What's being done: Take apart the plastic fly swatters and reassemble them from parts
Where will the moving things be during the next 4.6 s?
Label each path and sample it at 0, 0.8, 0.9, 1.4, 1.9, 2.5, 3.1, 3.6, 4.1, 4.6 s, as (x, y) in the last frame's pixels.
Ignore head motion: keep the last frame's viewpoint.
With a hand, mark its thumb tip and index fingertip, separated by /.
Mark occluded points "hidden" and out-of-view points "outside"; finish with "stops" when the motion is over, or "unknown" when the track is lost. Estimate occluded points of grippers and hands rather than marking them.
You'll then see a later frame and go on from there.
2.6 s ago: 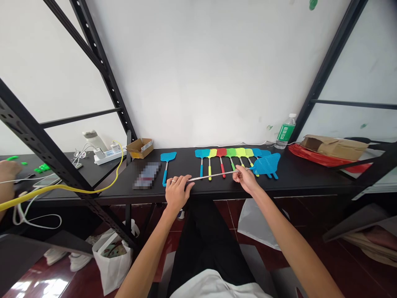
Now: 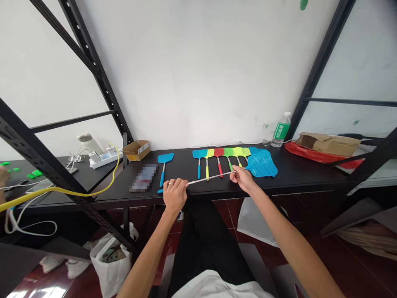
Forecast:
blue telescopic fly swatter: (221, 175) (221, 175) (221, 175) (222, 172) (222, 172) (223, 172) (222, 172) (224, 171) (223, 170) (229, 170)
right hand: (232, 166)/(233, 176) (232, 165)/(232, 177) (232, 165)/(232, 177) (234, 164)/(233, 176) (236, 161)/(236, 173) (238, 162)/(239, 177) (234, 158)/(239, 177) (236, 162)/(242, 178) (231, 161)/(240, 177) (239, 162)/(248, 179)

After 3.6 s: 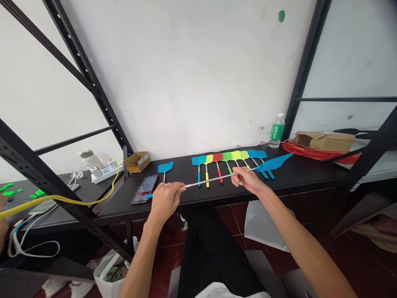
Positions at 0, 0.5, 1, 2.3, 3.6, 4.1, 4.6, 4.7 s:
right hand: (232, 168)/(240, 183) (228, 167)/(238, 182) (236, 168)/(246, 183) (240, 161)/(247, 176) (237, 168)/(240, 182) (232, 166)/(244, 181) (235, 168)/(244, 182) (235, 166)/(242, 180)

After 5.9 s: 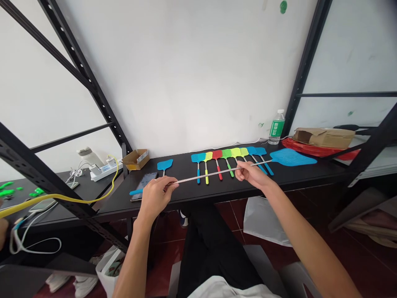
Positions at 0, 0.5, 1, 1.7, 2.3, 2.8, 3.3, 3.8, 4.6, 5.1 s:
blue telescopic fly swatter: (223, 171) (219, 172) (224, 172) (217, 172) (226, 172) (211, 171) (217, 172) (213, 170) (218, 172) (217, 171)
left hand: (176, 183)/(177, 184) (180, 184)/(180, 183) (176, 185)/(175, 186) (174, 183)/(174, 183) (169, 183)/(169, 183) (166, 182)/(165, 182) (165, 182)/(165, 183) (166, 182)/(164, 183) (161, 181)/(162, 182) (159, 182)/(161, 184)

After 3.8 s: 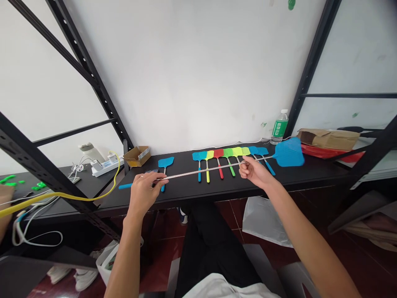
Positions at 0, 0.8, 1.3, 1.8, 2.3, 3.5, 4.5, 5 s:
blue telescopic fly swatter: (215, 168) (219, 170) (219, 169) (219, 169) (209, 167) (221, 175) (225, 180) (223, 179)
left hand: (167, 179)/(165, 180) (162, 178)/(163, 179) (160, 179)/(162, 181) (171, 180)/(170, 184) (163, 179)/(163, 183) (143, 197)/(141, 191) (129, 205)/(135, 198) (127, 206)/(131, 201)
right hand: (242, 156)/(247, 170) (241, 160)/(248, 176) (242, 158)/(248, 173) (243, 154)/(251, 168) (250, 150)/(244, 156) (311, 147)/(309, 146) (321, 147)/(321, 148) (315, 147)/(314, 148)

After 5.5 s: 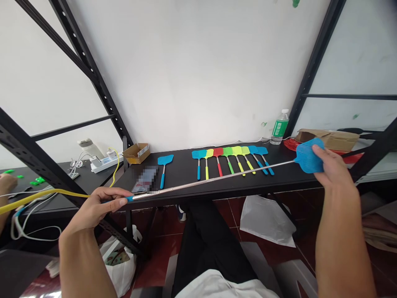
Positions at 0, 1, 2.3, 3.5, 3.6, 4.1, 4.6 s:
blue telescopic fly swatter: (222, 177) (221, 176) (206, 187) (189, 187) (189, 187) (195, 186) (197, 185)
left hand: (127, 200)/(131, 198) (128, 199)/(131, 197) (112, 194)/(115, 189) (108, 186)/(111, 191) (108, 186)/(111, 192) (113, 183)/(115, 190) (118, 182)/(121, 189)
right hand: (311, 147)/(309, 147) (309, 146)/(306, 146) (291, 170)/(281, 165) (263, 175)/(250, 168) (262, 175)/(250, 167) (267, 173)/(257, 166) (267, 173)/(256, 166)

